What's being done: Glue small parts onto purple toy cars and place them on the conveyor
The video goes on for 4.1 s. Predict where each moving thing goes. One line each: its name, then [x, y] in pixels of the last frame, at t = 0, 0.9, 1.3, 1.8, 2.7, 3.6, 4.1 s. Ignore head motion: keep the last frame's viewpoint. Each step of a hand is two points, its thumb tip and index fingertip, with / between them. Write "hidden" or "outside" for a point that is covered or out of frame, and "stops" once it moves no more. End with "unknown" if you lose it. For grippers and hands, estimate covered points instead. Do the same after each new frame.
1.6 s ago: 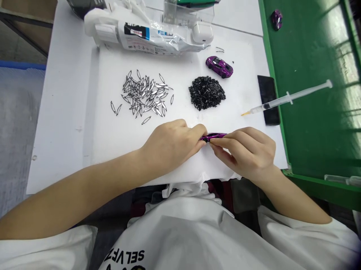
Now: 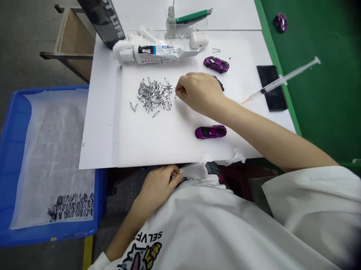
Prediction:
white wiping cloth: [195, 170] [202, 182] [204, 172] [201, 170] [199, 166] stops
black-rimmed clear window piece: [175, 95] hidden hidden hidden [217, 125] [215, 131] [216, 133]
left hand: [182, 175]/[180, 175] [214, 184]/[208, 182] [212, 179]/[208, 178] [192, 180]/[194, 178] [210, 127]/[214, 125] [202, 134]/[206, 133] [202, 135]/[210, 136]
right hand: [182, 92]/[181, 94] [214, 180]/[211, 178] [212, 177]/[211, 178] unknown

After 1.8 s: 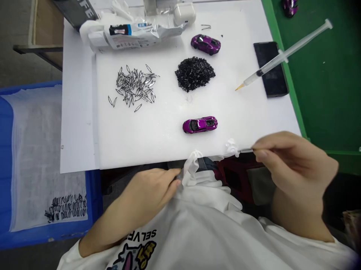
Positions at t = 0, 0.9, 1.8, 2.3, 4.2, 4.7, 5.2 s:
black-rimmed clear window piece: hidden [203, 117] [201, 125] [204, 127] hidden hidden hidden
left hand: [179, 179]/[184, 176] [196, 120]/[199, 117] [189, 128]/[191, 127] [188, 130]/[196, 130] unknown

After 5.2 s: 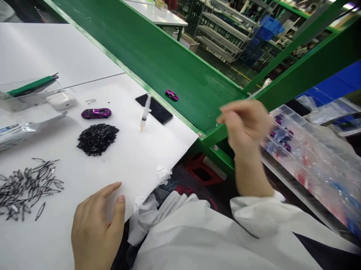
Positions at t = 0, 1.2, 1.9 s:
purple toy car: [172, 95] [133, 181] [134, 174]
glue syringe: [146, 111] [146, 111] [103, 163]
left hand: [120, 196]/[120, 187] [125, 202]/[116, 185] [113, 194]/[113, 187]
right hand: [207, 101]/[200, 100] [143, 124]/[146, 118] [69, 177]/[114, 173]

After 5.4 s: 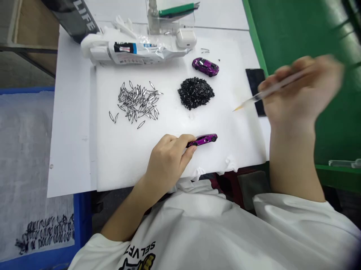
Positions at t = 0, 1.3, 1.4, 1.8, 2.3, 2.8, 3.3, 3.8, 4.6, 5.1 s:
purple toy car: [201, 140] [201, 140] [201, 139] [201, 139] [201, 140] [203, 140] [201, 140] [202, 140] [202, 148] [202, 148]
tiny black plastic part: hidden [208, 101] [208, 101] [210, 102] [202, 142] [198, 144] [196, 143] hidden hidden hidden
left hand: [193, 147]/[194, 142] [192, 146]/[193, 141] [193, 147]/[194, 141] [192, 147]/[194, 140] [193, 147]/[193, 140] [192, 146]/[193, 141] [192, 146]/[193, 141] [193, 147]/[194, 142] [189, 215]/[193, 218] [179, 184]/[178, 182]
right hand: [328, 55]/[295, 67] [212, 101]/[211, 104] [212, 101]/[211, 104] [216, 102]/[213, 104] [207, 142]/[204, 145] [204, 143]/[202, 145] [205, 143]/[200, 146] [214, 137]/[211, 139] [158, 82]/[148, 82] [174, 90]/[175, 95]

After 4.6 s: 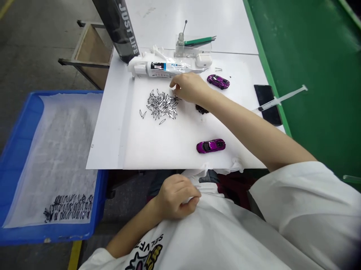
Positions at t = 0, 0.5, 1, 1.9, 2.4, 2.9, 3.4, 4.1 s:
white wiping cloth: [195, 174] [197, 173] [204, 189] [206, 178] [201, 173] stops
black-rimmed clear window piece: hidden [192, 98] [211, 189] [212, 186] [238, 145] [218, 137] [219, 137] [215, 141]
left hand: [197, 196]/[200, 200] [188, 177]/[187, 176] [212, 192]/[211, 192] [211, 192]/[210, 187] [196, 171]/[197, 172] [203, 146]/[206, 134] [211, 138]/[217, 136] [203, 143]/[209, 142]
right hand: [179, 90]/[171, 90] [195, 94]/[196, 97] [213, 188]/[214, 189] [215, 184]/[213, 184] [244, 146]/[245, 146] [224, 138]/[223, 137] [223, 137]/[221, 137] [230, 134]/[224, 131]

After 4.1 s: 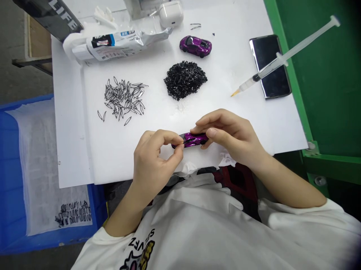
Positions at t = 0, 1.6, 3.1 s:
left hand: [177, 144]/[180, 143] [179, 151]/[184, 133] [174, 148]/[175, 135]

